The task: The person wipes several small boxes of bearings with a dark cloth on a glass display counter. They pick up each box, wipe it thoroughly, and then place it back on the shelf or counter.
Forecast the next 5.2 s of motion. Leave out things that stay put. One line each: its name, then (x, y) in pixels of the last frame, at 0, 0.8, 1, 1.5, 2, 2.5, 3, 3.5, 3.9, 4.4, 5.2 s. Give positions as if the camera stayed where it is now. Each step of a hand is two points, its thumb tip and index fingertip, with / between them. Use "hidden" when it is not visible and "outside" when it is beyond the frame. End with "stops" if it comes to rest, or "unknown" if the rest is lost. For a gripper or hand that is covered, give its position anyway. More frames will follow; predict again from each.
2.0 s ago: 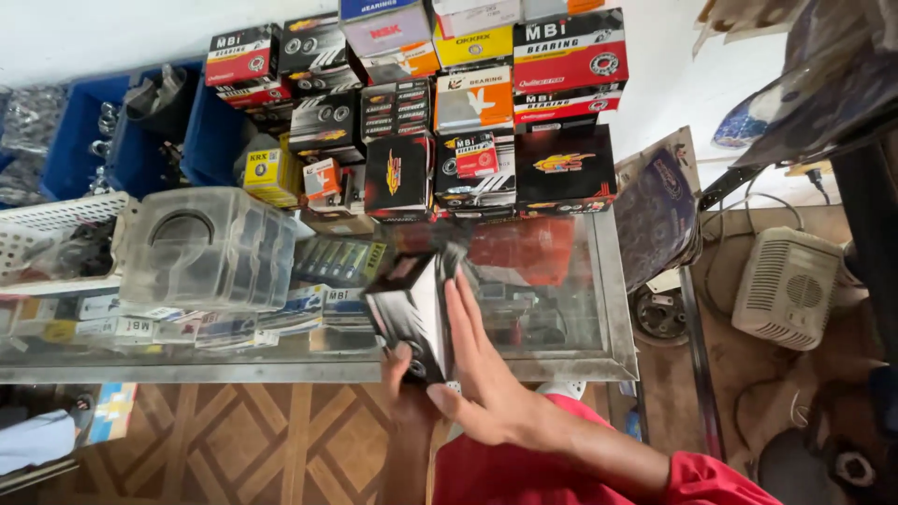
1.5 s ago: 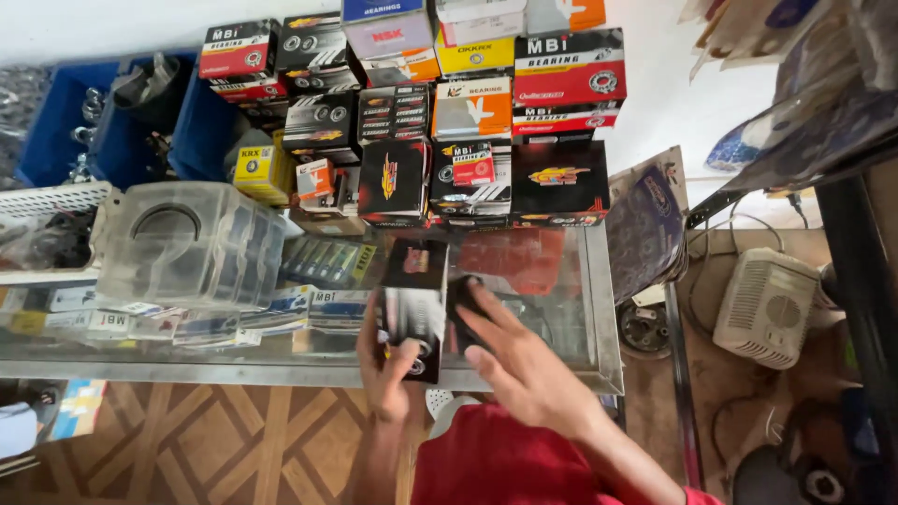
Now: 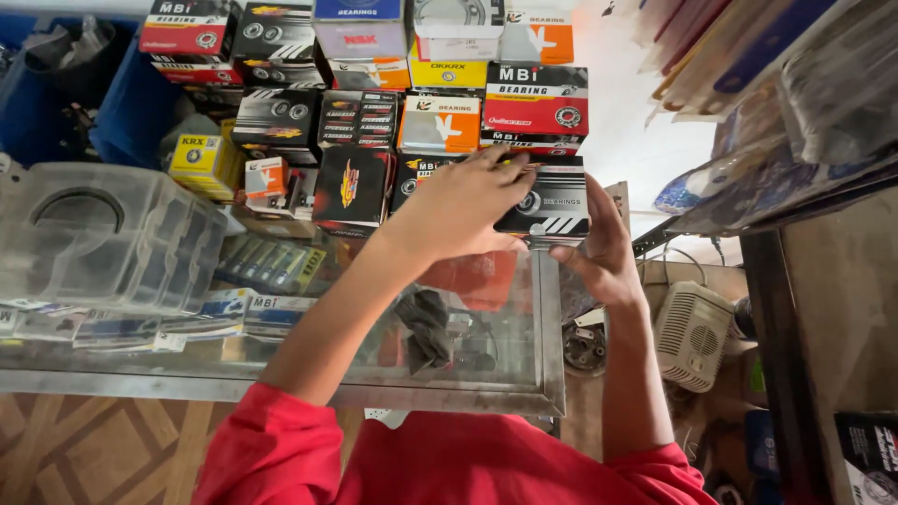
black bearing box with white stripes: (542, 199) (518, 195) (518, 197) (516, 202) (495, 190) stops
left hand: (524, 247)/(532, 178) (477, 237)/(457, 151) (478, 236)/(460, 156) (431, 247)/(403, 159) (392, 292)/(375, 261) (431, 290)/(420, 294) (431, 275)/(429, 272) (428, 268)/(429, 268) (415, 265)/(406, 274) (435, 267)/(413, 246) (372, 187)/(380, 144)
right hand: (537, 253)/(577, 174) (529, 249)/(569, 171) (528, 246)/(569, 169) (519, 244)/(575, 178) (511, 250)/(574, 210) (422, 327)/(447, 344) (431, 315)/(433, 330) (422, 306)/(413, 321) (433, 294)/(424, 289) (437, 309)/(440, 250) (455, 221)/(427, 141)

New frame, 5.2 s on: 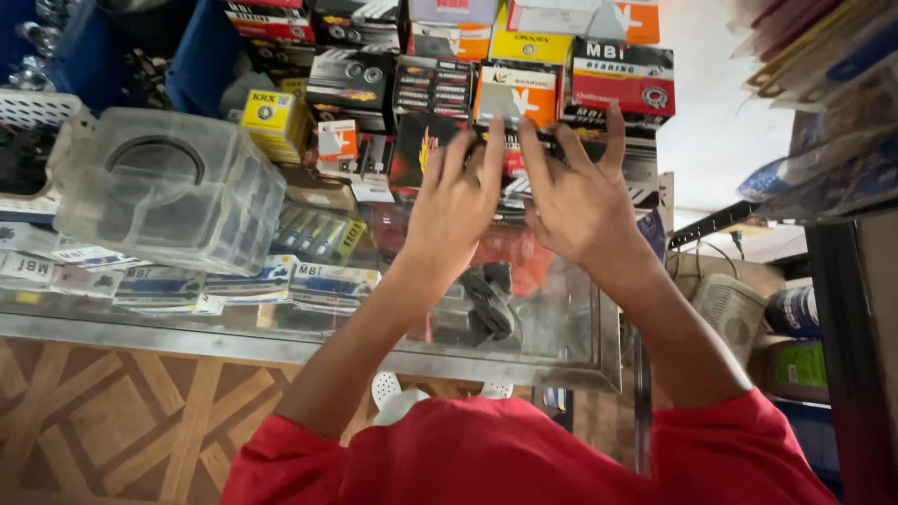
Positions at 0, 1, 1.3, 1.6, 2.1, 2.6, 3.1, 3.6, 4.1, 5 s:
black box topped with small red MBI pack: (512, 166) (513, 186) (511, 183) (515, 183) (512, 204) (511, 211) (445, 305) (356, 281) stops
small black box with bearing picture: hidden hidden hidden hidden hidden hidden (498, 204) (498, 204) (486, 207) (467, 303)
left hand: (478, 158)/(498, 115) (469, 208)/(489, 147) (475, 225)/(476, 143) (480, 214)/(489, 151) (483, 238)/(487, 175) (474, 254)/(476, 186) (431, 350)/(418, 244) (355, 327)/(346, 243) (406, 370)/(364, 291) (452, 317)/(443, 269)
right hand: (537, 201)/(526, 118) (540, 207)/(530, 157) (540, 224)/(533, 139) (541, 224)/(536, 126) (542, 242)/(534, 158) (505, 264)/(517, 154) (463, 342)/(459, 256) (494, 263)/(498, 218) (513, 222)/(505, 194) (485, 344)/(506, 308)

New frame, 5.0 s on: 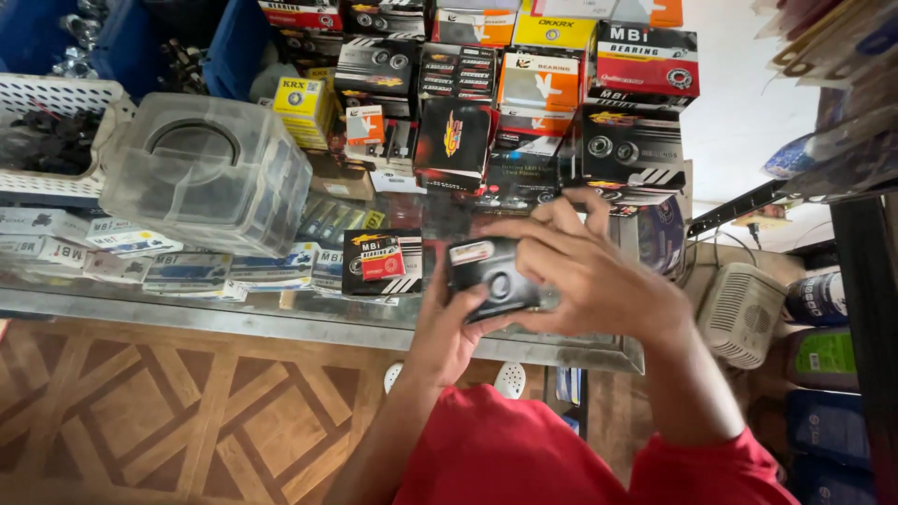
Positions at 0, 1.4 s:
small black box with bearing picture: (494, 276) (525, 278)
left hand: (478, 291)/(466, 246) (528, 303)/(516, 259)
right hand: (513, 314)/(535, 278) (598, 284)/(592, 251)

